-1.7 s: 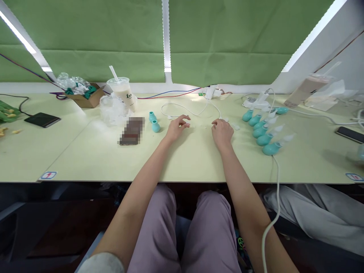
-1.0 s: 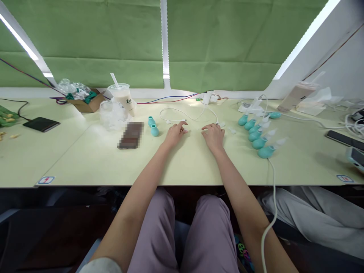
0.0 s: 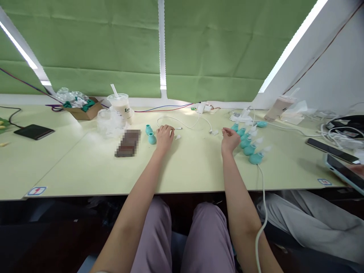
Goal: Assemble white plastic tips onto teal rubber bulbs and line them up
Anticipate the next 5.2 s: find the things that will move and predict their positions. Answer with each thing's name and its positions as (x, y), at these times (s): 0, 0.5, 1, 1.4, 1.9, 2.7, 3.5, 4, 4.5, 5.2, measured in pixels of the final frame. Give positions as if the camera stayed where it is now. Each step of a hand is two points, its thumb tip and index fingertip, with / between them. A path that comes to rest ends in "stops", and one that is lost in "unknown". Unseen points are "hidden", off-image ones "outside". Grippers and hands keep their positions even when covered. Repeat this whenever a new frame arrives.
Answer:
white plastic tip: (178, 136) (181, 135) (185, 133) (184, 131) (185, 130) (188, 131) (180, 132) (176, 133) (184, 130) (184, 129)
translucent plastic collar: (216, 132) (212, 134) (200, 133) (187, 131) (187, 131) (189, 130) (172, 124) (171, 128) (179, 131) (177, 129)
left hand: (173, 130)/(175, 131) (176, 132)/(178, 134) (189, 134)/(190, 136) (185, 131)/(184, 130) (188, 133)/(187, 133) (190, 134)/(192, 134) (172, 123)/(174, 124) (171, 124)/(171, 124) (180, 133)/(180, 130) (180, 129)/(179, 128)
right hand: (225, 130)/(223, 129) (213, 135)/(210, 136) (187, 133)/(184, 134) (190, 131)/(187, 130) (188, 132)/(187, 131) (188, 132)/(187, 127) (180, 140)/(176, 135) (178, 136)/(175, 134) (185, 131)/(184, 129) (185, 131)/(184, 130)

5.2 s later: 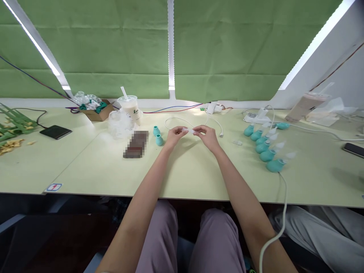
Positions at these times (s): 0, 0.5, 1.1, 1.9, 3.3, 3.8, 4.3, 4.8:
white plastic tip: (192, 131) (194, 132) (197, 134) (197, 134) (196, 137) (197, 139) (196, 136) (198, 132)
translucent plastic collar: (185, 130) hidden hidden (204, 217) (193, 137) (194, 139) (194, 136) (195, 132)
left hand: (188, 131)/(187, 129) (187, 133)/(186, 131) (204, 261)/(211, 237) (212, 226)/(207, 214) (193, 139)/(194, 138) (194, 141)/(195, 141) (196, 138)/(196, 136) (189, 137)/(185, 125)

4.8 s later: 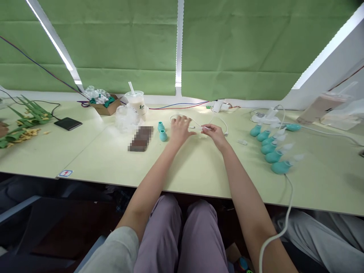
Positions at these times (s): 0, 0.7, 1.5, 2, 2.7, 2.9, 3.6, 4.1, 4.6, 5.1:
teal rubber bulb: (163, 136) (174, 136) (192, 132) (191, 136) (192, 135) (192, 136) (195, 128) (196, 127) (220, 120) (216, 121)
white plastic tip: (201, 129) (198, 131) (204, 130) (202, 134) (203, 134) (203, 134) (206, 124) (194, 115) (228, 109) (220, 108)
translucent plastic collar: (198, 129) (196, 130) (200, 131) (198, 134) (199, 134) (200, 135) (202, 126) (194, 120) (225, 114) (218, 113)
left hand: (192, 134)/(188, 122) (175, 139)/(176, 135) (196, 135)/(195, 132) (196, 138)/(194, 138) (197, 138)/(194, 137) (198, 139)/(195, 138) (201, 130)/(197, 123) (194, 124)/(196, 118) (177, 118)/(178, 117) (183, 122)/(185, 123)
right hand: (202, 129)/(201, 127) (198, 130)/(197, 129) (198, 132)/(199, 130) (197, 136)/(198, 133) (197, 136)/(197, 134) (197, 136)/(197, 135) (201, 128)/(202, 119) (193, 131)/(193, 124) (218, 120)/(219, 118) (214, 122)/(217, 119)

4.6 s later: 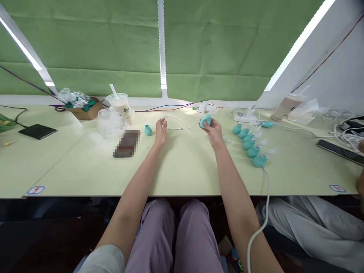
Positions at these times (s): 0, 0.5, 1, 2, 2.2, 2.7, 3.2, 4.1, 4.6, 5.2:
teal rubber bulb: (205, 121) (201, 122) (211, 119) (224, 123) (225, 123) (220, 124) stops
teal rubber bulb with white tip: (237, 129) (237, 129) (237, 129) hidden hidden hidden hidden (242, 129) (206, 125) (175, 137)
white plastic tip: (212, 111) (204, 110) (218, 110) hidden hidden (228, 115) stops
translucent plastic collar: (209, 115) (204, 115) (216, 114) hidden hidden hidden hidden (225, 119) stops
left hand: (164, 121)/(165, 119) (170, 124)/(173, 125) (173, 127)/(176, 129) (175, 129)/(177, 132) (175, 129)/(177, 133) (176, 129)/(177, 133) (176, 130)/(177, 134) (177, 131)/(177, 133) (182, 126)/(184, 129) (183, 131)/(182, 135)
right hand: (203, 121)/(205, 119) (200, 124)/(203, 120) (209, 120)/(213, 117) (221, 123)/(232, 119) (224, 124)/(233, 118) (225, 120)/(228, 117) (224, 124)/(227, 118) (247, 127)/(245, 126) (212, 118)/(212, 118) (192, 133)/(190, 132)

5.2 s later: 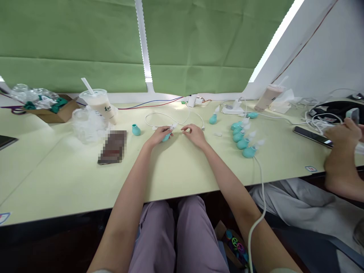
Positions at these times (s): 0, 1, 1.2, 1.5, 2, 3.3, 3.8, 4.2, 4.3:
teal rubber bulb with white tip: (167, 136) (170, 139) (172, 137) (174, 137) (173, 137) (175, 133) (222, 108) (238, 114) (237, 118)
left hand: (175, 129)/(174, 133) (177, 132)/(178, 136) (178, 131)/(179, 136) (181, 130)/(180, 136) (180, 130)/(179, 136) (175, 124)/(173, 120) (171, 127)/(172, 126) (171, 128)/(173, 132) (171, 128)/(173, 133)
right hand: (184, 131)/(182, 129) (177, 131)/(176, 132) (177, 130)/(177, 129) (177, 132)/(176, 128) (180, 127)/(176, 125) (178, 130)/(179, 127) (226, 100)/(233, 89) (243, 107)/(246, 102) (239, 111)/(242, 107)

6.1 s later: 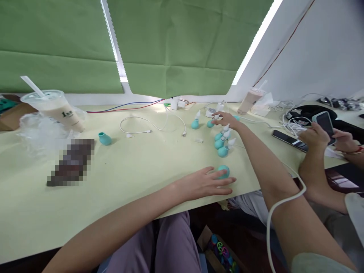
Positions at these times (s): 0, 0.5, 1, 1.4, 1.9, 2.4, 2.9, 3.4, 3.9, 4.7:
teal rubber bulb: (195, 124) (195, 124) (195, 124) (195, 124) (195, 124) (195, 124) (195, 124) (195, 124) (195, 124) (210, 125)
teal rubber bulb with white tip: (211, 124) (218, 129) stops
teal rubber bulb with white tip: (224, 172) (225, 171) (223, 157) (221, 161) stops
white plastic tip: (198, 114) (198, 114) (198, 114) (198, 114) (198, 114) (198, 114) (198, 114) (198, 114) (198, 114) (215, 113)
translucent plastic collar: (197, 118) (197, 118) (197, 118) (197, 118) (197, 118) (197, 118) (197, 118) (197, 118) (197, 118) (213, 117)
left hand: (213, 186)/(226, 190) (220, 181)/(224, 184) (228, 163)/(228, 158) (228, 160)/(227, 155) (224, 155)/(221, 147) (220, 150)/(220, 148) (220, 151)/(221, 151) (219, 153)/(221, 153) (217, 152)/(219, 154) (215, 152)/(217, 155)
right hand: (212, 122)/(212, 116) (224, 128)/(219, 123) (220, 129)/(220, 128) (222, 127)/(218, 124) (218, 124)/(215, 116) (227, 127)/(232, 131) (231, 122)/(233, 120) (232, 121)/(235, 120) (227, 111)/(230, 108) (212, 116)/(214, 113)

